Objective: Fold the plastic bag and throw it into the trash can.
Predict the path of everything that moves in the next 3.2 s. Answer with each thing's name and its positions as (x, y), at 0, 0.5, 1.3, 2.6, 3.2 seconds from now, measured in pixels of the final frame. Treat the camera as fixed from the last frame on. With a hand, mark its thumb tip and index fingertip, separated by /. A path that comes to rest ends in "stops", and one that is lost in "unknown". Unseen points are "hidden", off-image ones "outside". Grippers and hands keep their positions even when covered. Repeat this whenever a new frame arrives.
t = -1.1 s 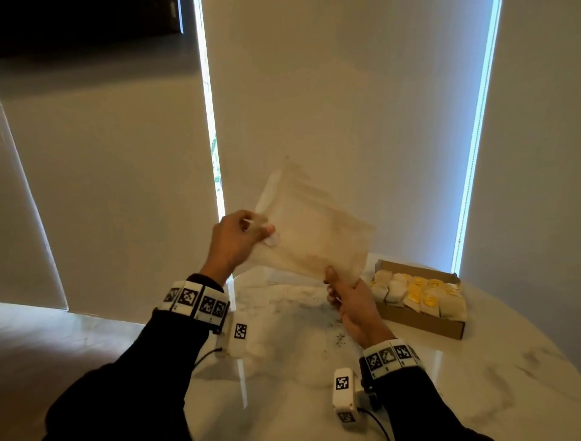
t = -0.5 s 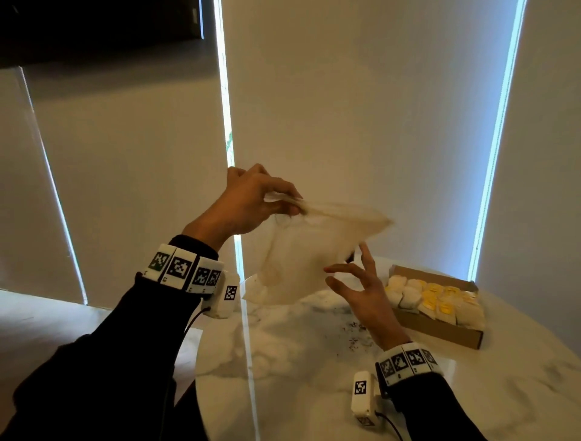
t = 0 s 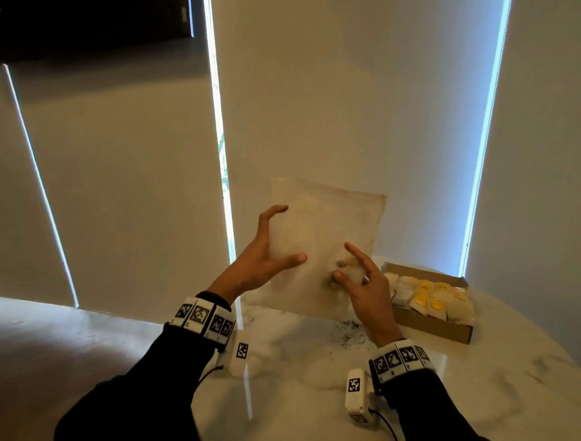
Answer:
translucent plastic bag: (320, 247) (306, 270) (306, 273) (306, 278) (239, 279)
left hand: (306, 256)/(289, 210) (291, 273)/(285, 238) (314, 266)/(307, 256) (307, 268)/(297, 277) (224, 258)/(237, 261)
right hand: (337, 271)/(349, 244) (340, 260)/(355, 254) (323, 270)/(327, 260) (321, 278)/(331, 268) (265, 302)/(255, 284)

